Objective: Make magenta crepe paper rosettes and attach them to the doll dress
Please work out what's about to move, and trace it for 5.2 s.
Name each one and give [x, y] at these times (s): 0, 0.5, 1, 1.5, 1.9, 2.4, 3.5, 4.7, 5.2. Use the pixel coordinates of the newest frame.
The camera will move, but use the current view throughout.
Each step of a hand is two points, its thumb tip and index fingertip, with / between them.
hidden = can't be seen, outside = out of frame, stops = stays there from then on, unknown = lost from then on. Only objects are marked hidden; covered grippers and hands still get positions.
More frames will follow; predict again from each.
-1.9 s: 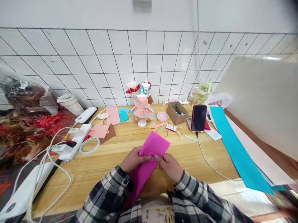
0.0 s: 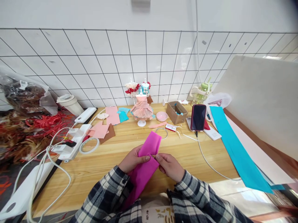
left hand: [151, 159]/[153, 151] [152, 162]/[154, 152] [150, 156]/[152, 153] [152, 157]/[153, 155] [152, 157]/[153, 157] [150, 157]/[152, 156] [150, 158]/[152, 156] [151, 158]/[154, 158] [149, 156]/[151, 159]

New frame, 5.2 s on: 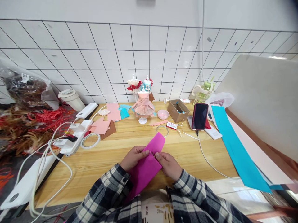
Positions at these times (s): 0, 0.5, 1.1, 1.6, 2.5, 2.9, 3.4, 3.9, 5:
left hand: [150, 153]/[151, 156] [152, 154]/[154, 157] [153, 155]/[152, 162] [151, 153]/[154, 157] [153, 156]/[152, 164] [153, 156]/[151, 164] [149, 150]/[146, 158] [151, 158]/[151, 149] [137, 150]/[138, 150]
right hand: [156, 153]/[156, 164] [155, 152]/[156, 163] [155, 154]/[155, 163] [156, 153]/[157, 163] [155, 153]/[155, 162] [155, 153]/[153, 162] [157, 149]/[155, 155] [151, 159]/[155, 157] unknown

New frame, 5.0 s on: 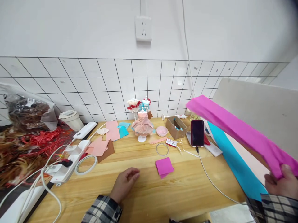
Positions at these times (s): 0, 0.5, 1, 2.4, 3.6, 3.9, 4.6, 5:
small folded magenta crepe paper piece: [164, 167] [164, 167] [164, 167] [139, 167] [140, 156] [140, 155] [140, 158] [143, 156]
small black thread snips: hidden hidden [182, 165] [185, 158] stops
left hand: [138, 174]/[139, 173] [138, 179]/[139, 179] unknown

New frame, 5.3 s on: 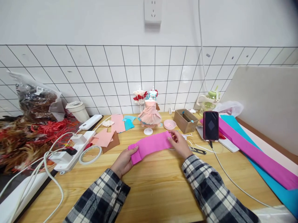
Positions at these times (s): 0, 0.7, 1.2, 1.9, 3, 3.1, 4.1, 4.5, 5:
small folded magenta crepe paper piece: [150, 146] [141, 143] [142, 143] [143, 144] stops
small black thread snips: [197, 151] [190, 151] [152, 148] [155, 159] [154, 164] stops
left hand: [139, 147]/[141, 144] [135, 147]/[136, 144] [137, 149]/[137, 146] [139, 151]/[139, 146] [142, 151]/[141, 145] stops
right hand: [170, 138]/[170, 135] [195, 150]/[193, 151] [149, 153]/[149, 151] [151, 150]/[148, 158] [148, 154]/[148, 161] stops

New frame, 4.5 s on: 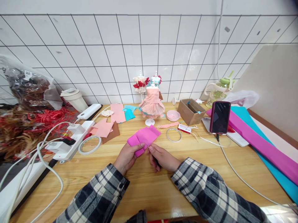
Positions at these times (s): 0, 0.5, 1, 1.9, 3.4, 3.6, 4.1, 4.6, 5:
small folded magenta crepe paper piece: [143, 138] [144, 138] [144, 141] [144, 142] [142, 156] [143, 155] [143, 158] stops
small black thread snips: [154, 158] [154, 157] [151, 150] hidden [152, 144] [152, 146] [152, 148] [152, 148] hidden
right hand: [149, 147]/[149, 154] [148, 147]/[149, 154] [148, 146]/[151, 153] [148, 145]/[152, 152] [155, 141]/[155, 146] [154, 143]/[156, 148] [154, 143]/[156, 150] [154, 143]/[156, 148] [152, 145]/[153, 148]

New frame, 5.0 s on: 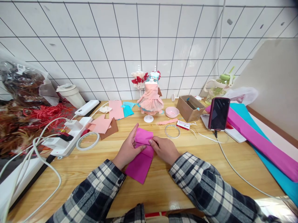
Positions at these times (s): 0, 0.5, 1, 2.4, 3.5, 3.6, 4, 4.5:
left hand: [147, 146]/[137, 125] [144, 141]/[137, 125] [147, 145]/[137, 124] [147, 145]/[135, 125] [148, 148]/[139, 127] stops

